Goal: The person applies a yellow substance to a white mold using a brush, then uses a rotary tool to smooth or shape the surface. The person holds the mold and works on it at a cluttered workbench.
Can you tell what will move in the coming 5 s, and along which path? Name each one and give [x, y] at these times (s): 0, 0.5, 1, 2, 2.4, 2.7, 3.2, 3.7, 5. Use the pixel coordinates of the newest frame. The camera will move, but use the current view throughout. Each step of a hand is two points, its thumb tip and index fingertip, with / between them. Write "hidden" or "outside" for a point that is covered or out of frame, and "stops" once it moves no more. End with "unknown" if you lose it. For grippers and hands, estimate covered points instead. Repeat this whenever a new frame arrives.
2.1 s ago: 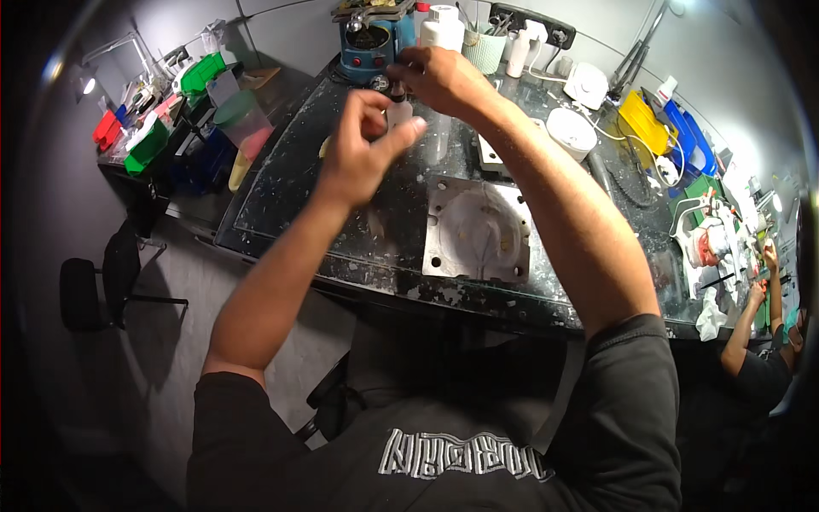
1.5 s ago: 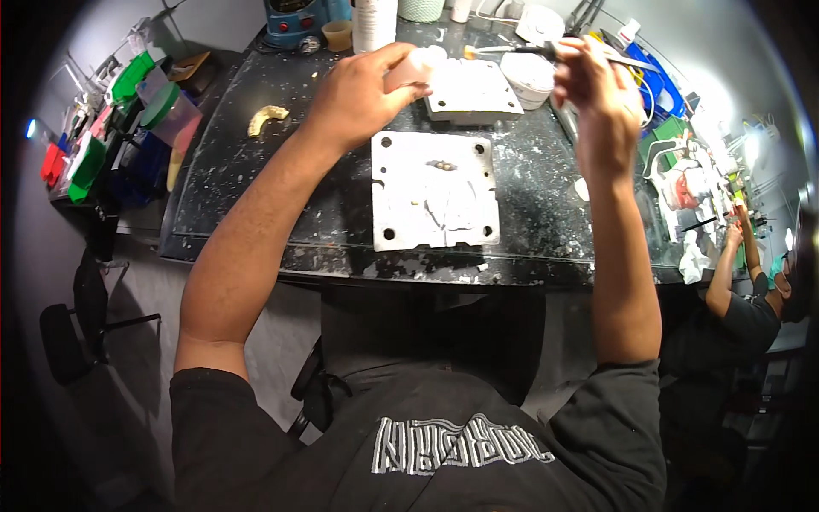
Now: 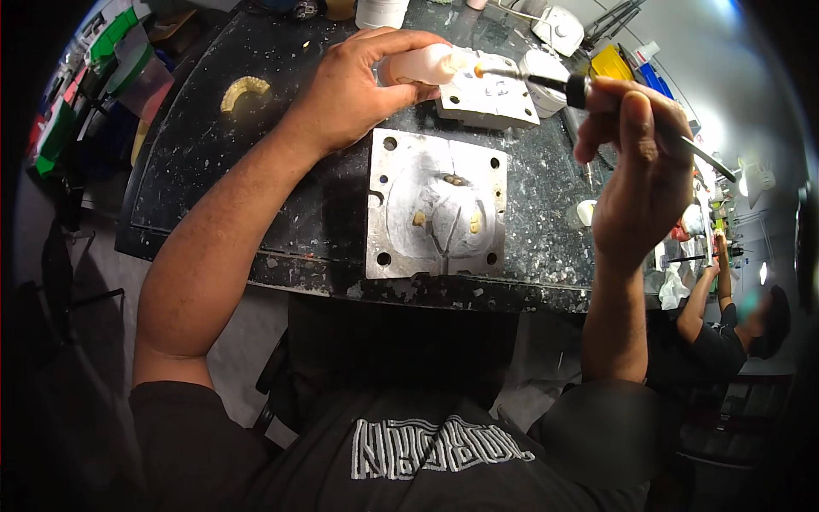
small translucent bottle of pink liquid: [420, 67] [427, 74] [423, 89] [417, 84] stops
black-handled brush with cap collar: [577, 90] [533, 78] [506, 202] [503, 179] [489, 200] [492, 239] [494, 243] [480, 194] [510, 185]
left hand: [421, 93]/[445, 48] [421, 95]/[447, 49] [432, 121]/[433, 79] [424, 119]/[423, 79] stops
right hand: [646, 106]/[602, 81] [587, 76]/[552, 73] [570, 188]/[532, 176] [546, 197]/[538, 175] [553, 211]/[522, 192] [552, 226]/[525, 216] [524, 239]/[525, 229] [518, 172]/[509, 177] [551, 172]/[543, 179]

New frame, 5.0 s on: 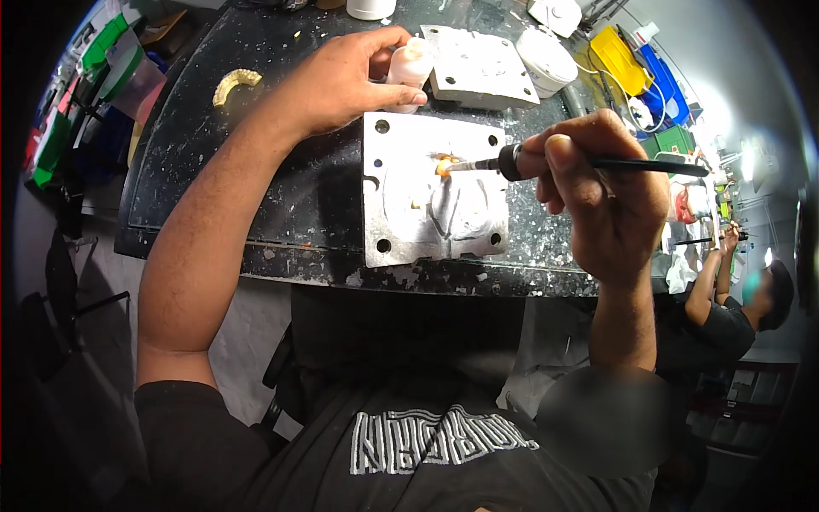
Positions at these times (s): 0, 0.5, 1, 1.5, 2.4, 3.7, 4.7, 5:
black-handled brush with cap collar: [511, 163] [548, 150] [542, 59] [581, 142] [545, 257] [557, 208] [551, 208] [538, 236]
square metal mold half with white plaster and yellow teeth: [435, 188] [435, 188] [435, 188] [435, 188] [429, 189] [424, 192] [427, 195] [441, 208]
left hand: [416, 105]/[415, 57] [418, 105]/[421, 60] [419, 91]/[444, 43] [398, 103]/[414, 56] [405, 271]/[384, 107] [438, 282]/[330, 139] [430, 276]/[348, 140] [438, 280]/[422, 176]
right hand: [553, 148]/[545, 155] [578, 140]/[572, 146] [588, 71]/[568, 55] [629, 141]/[598, 127] [580, 261]/[562, 243] [592, 209]/[576, 195] [597, 219]/[573, 199] [577, 238]/[559, 233]

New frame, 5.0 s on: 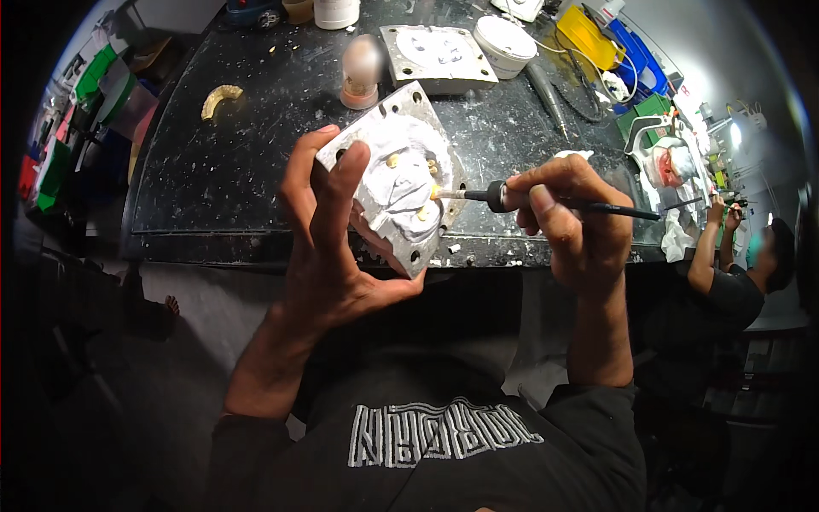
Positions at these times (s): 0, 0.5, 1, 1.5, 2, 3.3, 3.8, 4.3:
black-handled brush with cap collar: [496, 196] [480, 201] [497, 198] [467, 198] [475, 206] [488, 206] [510, 195] [483, 206]
square metal mold half with white plaster and yellow teeth: [399, 179] [404, 182] [415, 183] [418, 185] [423, 187] [430, 176] [415, 187] [417, 188]
left hand: [414, 256]/[363, 143] [417, 261]/[388, 190] [420, 263]/[423, 232] [420, 260]/[430, 252] [438, 266]/[456, 263] [423, 271]/[454, 241] [422, 262]/[417, 238] [426, 265]/[421, 250]
right hand: [535, 191]/[518, 190] [513, 203]/[517, 194] [521, 168]/[518, 175] [468, 156]/[479, 160] [494, 165]/[503, 177] [501, 169]/[510, 189] [530, 154]/[515, 163] [484, 169]/[491, 174]

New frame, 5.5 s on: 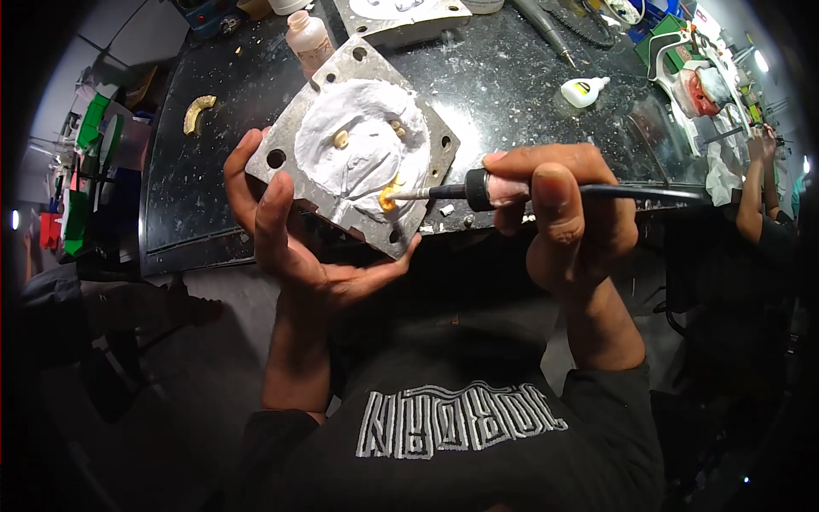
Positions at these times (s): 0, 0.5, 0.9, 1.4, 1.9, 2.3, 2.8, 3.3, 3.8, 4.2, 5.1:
black-handled brush with cap collar: [479, 189] [478, 196] [427, 211] [415, 228] [433, 224] [417, 218] [424, 247] [445, 100] outside [315, 3] outside
left hand: [407, 232]/[276, 161] [415, 234]/[281, 150] [425, 244]/[274, 154] [424, 242]/[295, 157] [430, 259]/[282, 150] [422, 251]/[297, 158] [428, 256]/[281, 153] [417, 238]/[279, 138] [402, 245]/[288, 122] [403, 245]/[298, 111] [379, 251]/[276, 95]
right hand: [556, 186]/[502, 160] [531, 185]/[511, 163] [455, 222]/[447, 185] [433, 282]/[428, 228] [450, 280]/[440, 219] [452, 274]/[434, 212] [461, 298]/[438, 237] [509, 100]/[447, 61] outside outside outside

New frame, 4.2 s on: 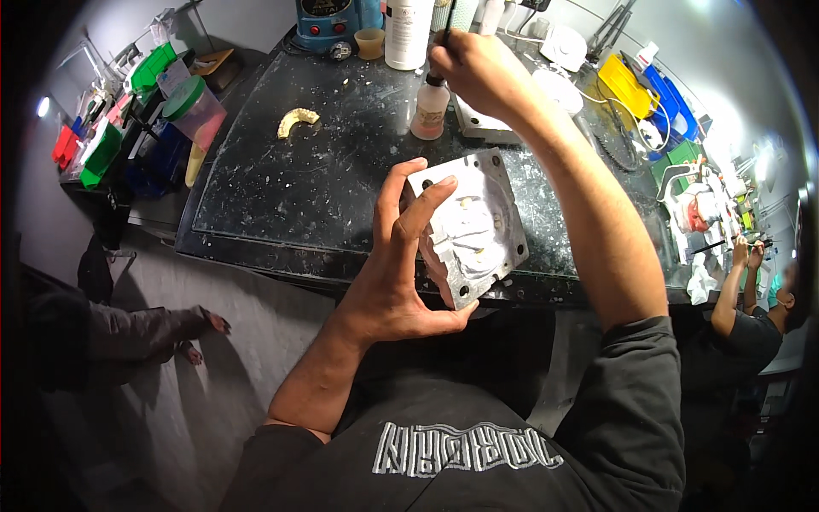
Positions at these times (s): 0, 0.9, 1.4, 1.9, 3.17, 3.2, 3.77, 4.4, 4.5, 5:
black-handled brush with cap collar: [435, 77] [560, 112] [528, 202] [528, 199] [532, 224] [530, 223] [465, 180] [567, 219] [568, 218] [555, 251]
square metal mold half with white plaster and yellow teeth: [470, 227] [463, 224] [461, 223] [462, 226] [474, 232] [473, 233] [456, 277] [474, 228] stops
left hand: [464, 301]/[454, 182] [446, 302]/[422, 156] [446, 304]/[415, 156] [448, 303]/[428, 166] [470, 303]/[473, 256] [470, 304]/[473, 254] [457, 309]/[465, 242] [468, 304]/[457, 237] [466, 303]/[453, 236] [471, 308]/[451, 228]
right hand: [427, 51]/[440, 60] [598, 77]/[573, 85] [553, 193]/[541, 196] [557, 184]/[548, 187] [541, 191]/[558, 205] [537, 192]/[557, 205] [449, 203]/[473, 192] [597, 181]/[578, 204] [598, 190]/[580, 211] [603, 246]/[572, 234]

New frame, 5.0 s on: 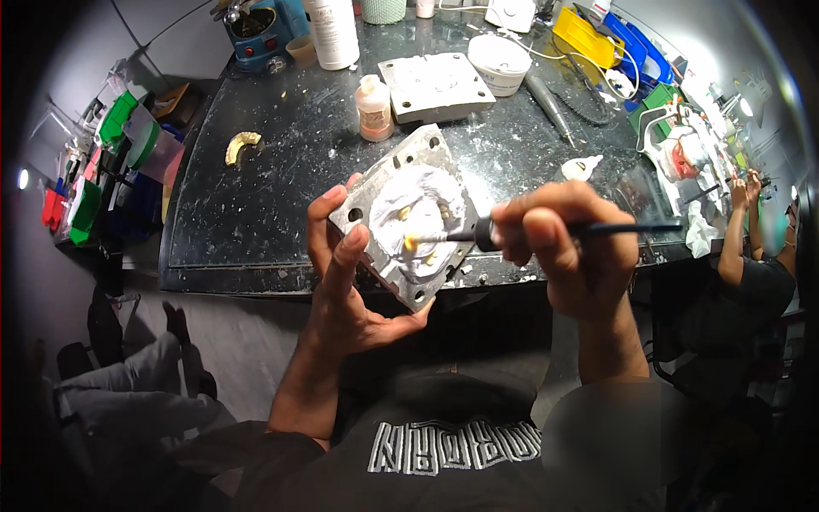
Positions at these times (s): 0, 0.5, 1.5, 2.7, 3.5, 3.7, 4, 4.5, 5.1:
black-handled brush with cap collar: [485, 233] [458, 268] [486, 191] [272, 128] [471, 169] [487, 183] [500, 226] [524, 214] [523, 198]
square metal mold half with white plaster and yellow teeth: [412, 218] [408, 216] [406, 216] [407, 247] [405, 218] [404, 213] [395, 212] stops
left hand: [435, 301]/[365, 227] [435, 302]/[360, 217] [435, 296]/[344, 197] [435, 303]/[331, 186] [423, 301]/[310, 169] [407, 295]/[307, 153] [394, 296]/[310, 146] [402, 301]/[321, 153] [387, 298]/[312, 167]
right hand: [539, 219]/[512, 209] [479, 286]/[486, 254] [512, 180]/[505, 185] [314, 167]/[319, 147] [485, 130]/[487, 145] [516, 168]/[503, 169] [526, 214]/[520, 210] [560, 196]/[537, 195] [562, 205]/[533, 198]

